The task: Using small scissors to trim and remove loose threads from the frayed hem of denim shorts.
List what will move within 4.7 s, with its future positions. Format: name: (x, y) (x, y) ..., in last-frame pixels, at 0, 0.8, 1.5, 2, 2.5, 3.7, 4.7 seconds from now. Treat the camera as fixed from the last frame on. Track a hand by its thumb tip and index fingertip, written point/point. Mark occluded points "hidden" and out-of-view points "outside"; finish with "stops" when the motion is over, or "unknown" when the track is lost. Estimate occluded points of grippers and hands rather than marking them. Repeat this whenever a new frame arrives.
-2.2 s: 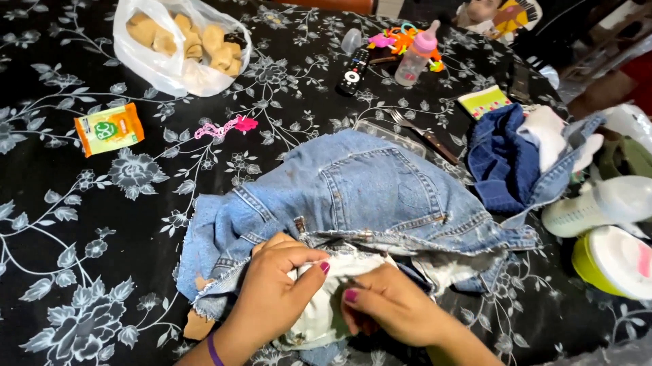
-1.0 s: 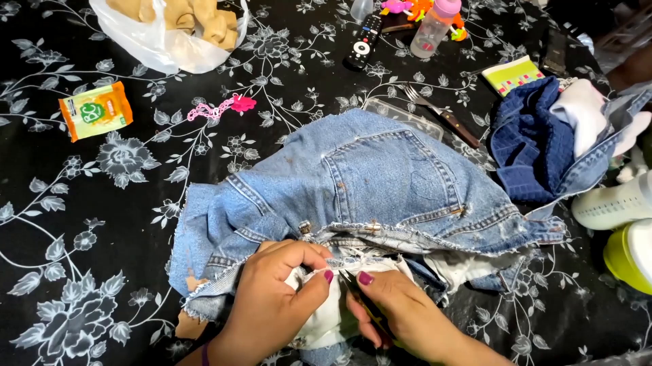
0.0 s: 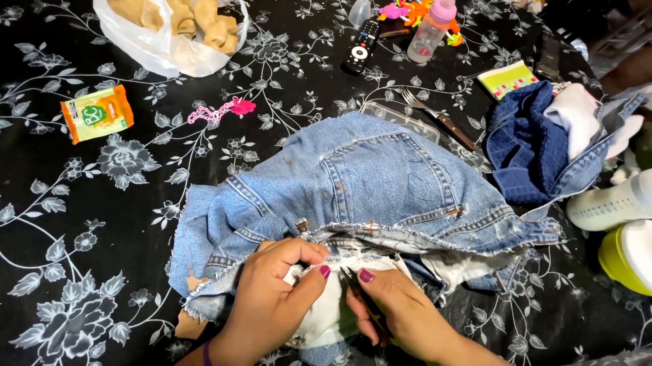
left hand: (320, 269)/(322, 269) (320, 269)/(323, 274) (324, 277)/(322, 280) (316, 270)/(318, 273) (321, 275)/(318, 279) (319, 282)/(316, 285) (322, 280)/(334, 271)
right hand: (358, 271)/(358, 320) (359, 274)/(353, 321) (352, 283)/(350, 323) (358, 280)/(353, 324) (361, 277)/(357, 323) (362, 280)/(361, 327) (358, 286)/(360, 323)

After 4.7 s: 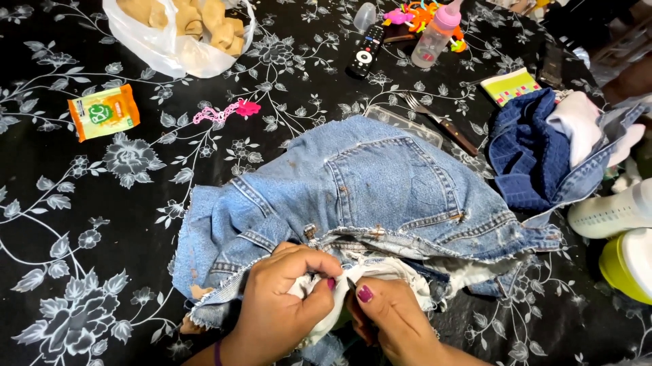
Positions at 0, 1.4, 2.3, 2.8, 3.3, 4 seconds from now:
left hand: (325, 281)/(337, 273) (324, 286)/(340, 257) (318, 279)/(332, 253) (320, 278)/(336, 259) stops
right hand: (361, 288)/(362, 326) (365, 285)/(361, 329) (363, 278)/(365, 328) (361, 276)/(365, 327) (364, 279)/(357, 322) (360, 273)/(349, 296)

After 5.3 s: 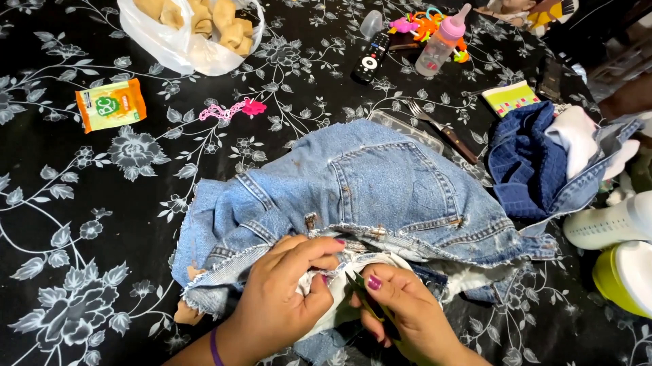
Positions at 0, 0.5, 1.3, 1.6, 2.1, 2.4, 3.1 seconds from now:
small dark thread scissors: (373, 304) (374, 307) (365, 307) (362, 308) (390, 294) (374, 301) (378, 300)
left hand: (317, 276)/(337, 243) (317, 277)/(343, 244) (320, 282)/(349, 242) (321, 283)/(351, 245) (328, 279)/(345, 242) (322, 276)/(342, 239) (322, 274)/(350, 249)
right hand: (368, 277)/(356, 305) (371, 280)/(359, 303) (365, 287)/(362, 308) (362, 286)/(362, 308) (393, 276)/(382, 296) (370, 275)/(367, 306) (372, 273)/(366, 304)

